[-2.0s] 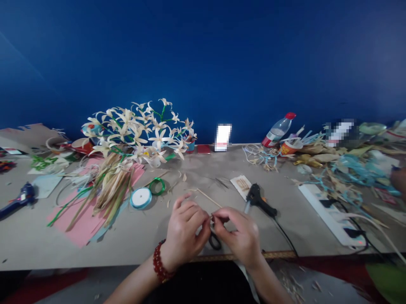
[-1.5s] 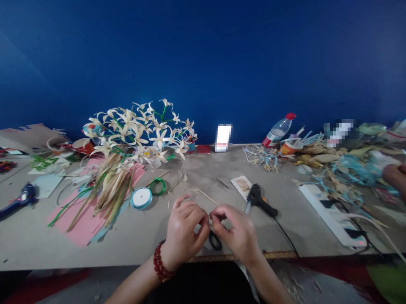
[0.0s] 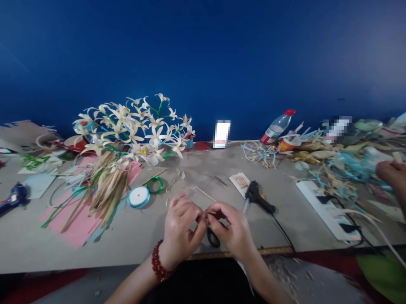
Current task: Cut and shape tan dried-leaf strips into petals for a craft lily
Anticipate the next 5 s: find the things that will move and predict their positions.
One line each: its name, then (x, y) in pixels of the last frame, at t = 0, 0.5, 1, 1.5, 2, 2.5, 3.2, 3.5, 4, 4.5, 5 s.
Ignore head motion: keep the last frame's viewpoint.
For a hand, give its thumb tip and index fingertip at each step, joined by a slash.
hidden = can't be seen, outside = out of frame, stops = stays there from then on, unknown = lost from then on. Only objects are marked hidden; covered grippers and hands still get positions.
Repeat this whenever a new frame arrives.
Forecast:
small tan husk petal: (206, 214) (208, 212) (208, 214) (208, 213) (204, 219) (203, 218) (207, 219) (205, 222) (209, 223) (205, 224) (210, 235)
left hand: (201, 215)/(203, 223) (201, 215)/(203, 223) (202, 216)/(205, 222) (201, 215)/(204, 223) (199, 215)/(200, 225) (204, 221)/(204, 220) (198, 216)/(201, 221) (206, 223)/(201, 228) (207, 220)/(200, 228) (198, 221)/(196, 229) (202, 231)/(197, 236)
right hand: (211, 215)/(209, 217) (217, 214)/(213, 210) (216, 217)/(212, 213) (218, 215)/(215, 213) (226, 217)/(216, 206) (209, 219)/(209, 221) (213, 215)/(217, 221) (209, 219)/(213, 225) (210, 221)/(213, 225) (222, 226)/(223, 226) (215, 226)/(217, 230)

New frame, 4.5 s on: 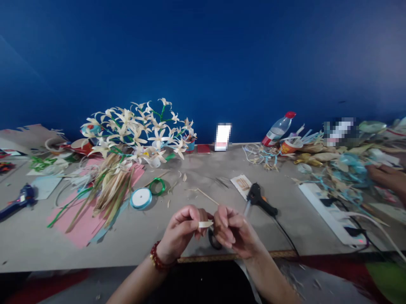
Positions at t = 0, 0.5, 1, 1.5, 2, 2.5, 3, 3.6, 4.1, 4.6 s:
small tan husk petal: (206, 224) (210, 235) (206, 229) (210, 230) (210, 247) (206, 269) (198, 247) (183, 209) hidden hidden
left hand: (199, 220)/(196, 229) (203, 230)/(198, 236) (203, 228)/(202, 234) (200, 227)/(202, 231) (205, 250)/(201, 253) (201, 278)/(199, 280) (198, 247)/(193, 250) (180, 203)/(179, 212) (188, 175)/(188, 177) (186, 172)/(188, 173)
right hand: (222, 226)/(223, 226) (216, 226)/(217, 230) (205, 225)/(210, 230) (213, 222)/(217, 227) (210, 246)/(214, 248) (206, 273)/(210, 275) (199, 254)/(204, 254) (199, 218)/(204, 221) (228, 223)/(227, 224) (230, 226)/(227, 231)

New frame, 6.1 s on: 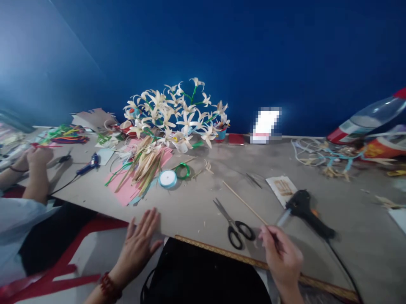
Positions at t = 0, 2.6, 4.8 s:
bunch of dried corn husks: hidden (160, 184) (147, 163)
left hand: (162, 236)/(160, 213) (155, 198)/(158, 200) (144, 172)/(140, 174)
right hand: (264, 231)/(262, 232) (204, 228)/(204, 209) (260, 207)/(255, 208)

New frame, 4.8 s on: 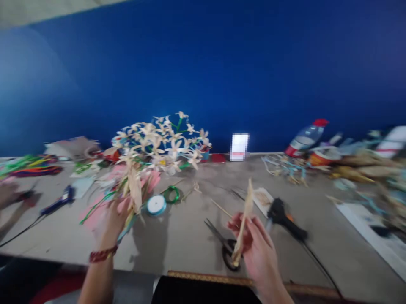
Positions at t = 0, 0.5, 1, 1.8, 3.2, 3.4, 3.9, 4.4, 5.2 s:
black-handled scissors: (226, 246) (226, 246) (226, 246) (238, 250) (156, 300) (156, 297) (156, 303) (235, 242) (227, 223)
bunch of dried corn husks: (134, 189) (144, 187) stops
wide tan husk leaf: (244, 223) (218, 221) (203, 228) hidden outside outside outside (176, 244) (209, 221)
left hand: (132, 198)/(128, 201) (226, 233)/(226, 236) (193, 224)/(184, 207) unknown
right hand: (245, 219)/(242, 221) (227, 221)/(224, 224) (225, 236)/(223, 243) (240, 258)/(242, 259) outside/(174, 301) outside/(174, 301) outside (238, 251)/(243, 252) (221, 231)/(225, 234)

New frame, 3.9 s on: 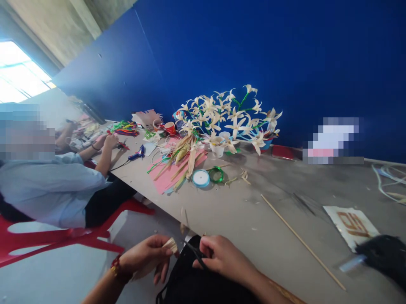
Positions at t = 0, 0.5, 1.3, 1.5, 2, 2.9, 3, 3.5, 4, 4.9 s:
black-handled scissors: (195, 252) (288, 250) (295, 226) stops
wide tan husk leaf: (162, 253) (217, 218) (257, 214) (250, 212) (254, 225) (256, 227) (256, 226) (254, 220) (188, 171) hidden
left hand: (174, 250)/(175, 256) (225, 222)/(222, 225) (239, 208)/(237, 196) (263, 225)/(260, 229) (263, 234)/(264, 231) (258, 234)/(260, 233) (257, 234)/(257, 235) (255, 231)/(250, 237) (194, 183)/(190, 186) (267, 237)/(259, 241)
right hand: (193, 268)/(205, 261) (285, 260)/(292, 265) (274, 231)/(276, 236) (265, 232)/(266, 239) (267, 237)/(269, 245) (264, 240)/(266, 247) (264, 241)/(265, 247) (267, 238)/(264, 241) unknown

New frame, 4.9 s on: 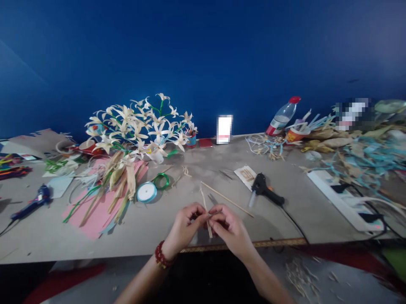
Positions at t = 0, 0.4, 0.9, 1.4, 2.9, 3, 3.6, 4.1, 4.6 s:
narrow tan husk strip: (207, 213) (204, 216) (206, 176) (200, 182) (214, 180) (210, 177) (206, 174) (216, 184) (214, 179)
narrow tan husk strip: hidden hidden hidden hidden hidden hidden (213, 174) (190, 181) (191, 182)
left hand: (208, 214)/(205, 221) (206, 218)/(204, 225) (199, 188)/(196, 193) (195, 188)/(194, 194) (197, 191)/(198, 195) (197, 190)/(197, 194) (196, 187)/(196, 187) (200, 190)/(199, 193) (200, 192)/(200, 196)
right hand: (209, 221)/(211, 216) (211, 220)/(211, 218) (201, 178)/(204, 182) (201, 189)/(203, 191) (201, 184)/(203, 190) (206, 180)/(206, 186) (224, 189)/(224, 191) (201, 189)/(204, 198) (201, 191)/(204, 202)

